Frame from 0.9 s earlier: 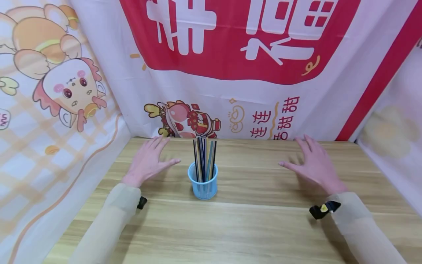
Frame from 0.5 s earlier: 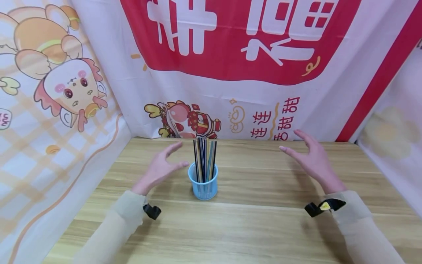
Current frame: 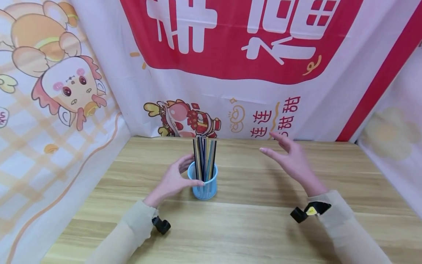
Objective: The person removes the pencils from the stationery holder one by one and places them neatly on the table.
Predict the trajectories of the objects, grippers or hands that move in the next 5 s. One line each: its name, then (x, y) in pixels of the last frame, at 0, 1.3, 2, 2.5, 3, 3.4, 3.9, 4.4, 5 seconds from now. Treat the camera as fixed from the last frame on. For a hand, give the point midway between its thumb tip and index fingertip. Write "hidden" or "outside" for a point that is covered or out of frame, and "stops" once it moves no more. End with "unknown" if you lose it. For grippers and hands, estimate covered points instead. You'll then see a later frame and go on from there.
black striped pencil: (212, 164) (212, 164) (212, 164) (215, 160) (223, 148) (239, 137) (243, 140) (239, 152) (233, 164)
right hand: (263, 139) (212, 160) (209, 163) (210, 158) (221, 144) (237, 132) (242, 133) (237, 142) (230, 155)

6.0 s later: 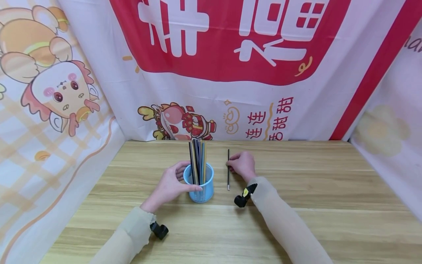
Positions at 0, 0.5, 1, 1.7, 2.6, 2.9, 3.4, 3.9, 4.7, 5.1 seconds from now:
yellow pencil: (205, 165) (205, 165) (205, 165) (205, 165) (205, 165) (204, 166) (205, 165) (207, 164) (213, 159) (223, 147)
right hand: (224, 162) (225, 160) (222, 151) (211, 152) (201, 161) (200, 163) (202, 161) (204, 157) (214, 144) (224, 135)

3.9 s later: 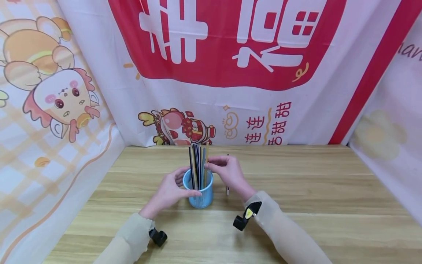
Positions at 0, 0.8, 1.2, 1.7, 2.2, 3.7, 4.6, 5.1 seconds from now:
yellow pencil: (206, 169) (212, 163) (222, 151) (235, 148) (241, 151) (234, 176) stops
right hand: (203, 162) (213, 148) (224, 139) (235, 137) (238, 142) (230, 166) (231, 155) (227, 146)

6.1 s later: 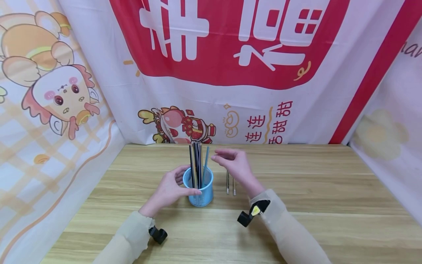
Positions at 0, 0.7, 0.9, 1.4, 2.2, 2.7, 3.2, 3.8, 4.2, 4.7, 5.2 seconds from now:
teal pencil: (204, 169) (204, 169) (204, 168) (205, 168) (211, 162) (218, 155) (234, 148) (247, 146) (245, 153) (243, 167) (242, 171)
right hand: (210, 154) (202, 162) (202, 162) (203, 161) (210, 153) (222, 144) (237, 137) (249, 135) (245, 140) (240, 152) (239, 158)

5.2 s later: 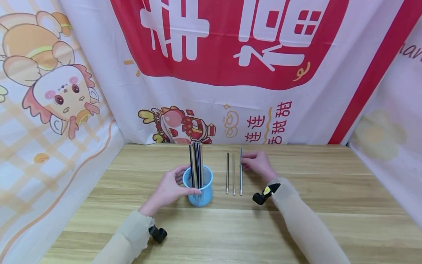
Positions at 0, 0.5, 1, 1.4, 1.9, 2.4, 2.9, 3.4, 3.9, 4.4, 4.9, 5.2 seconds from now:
right hand: (238, 158) (238, 161) (237, 162) (237, 161) (239, 149) (234, 140) (224, 142) (214, 148) (207, 157) (202, 162) (200, 163) (199, 164)

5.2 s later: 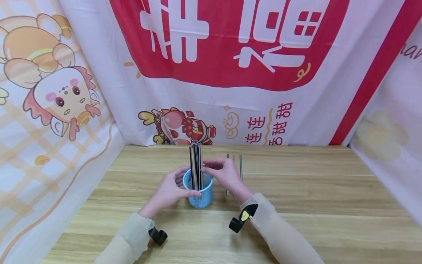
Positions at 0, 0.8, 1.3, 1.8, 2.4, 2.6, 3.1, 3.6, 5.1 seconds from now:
tan wooden pencil: (202, 169) (202, 169) (203, 169) (204, 169) (206, 169) (206, 169) (209, 168) (214, 164) (258, 154)
right hand: (199, 165) (198, 164) (199, 162) (201, 162) (203, 161) (203, 161) (207, 157) (215, 152) (258, 144)

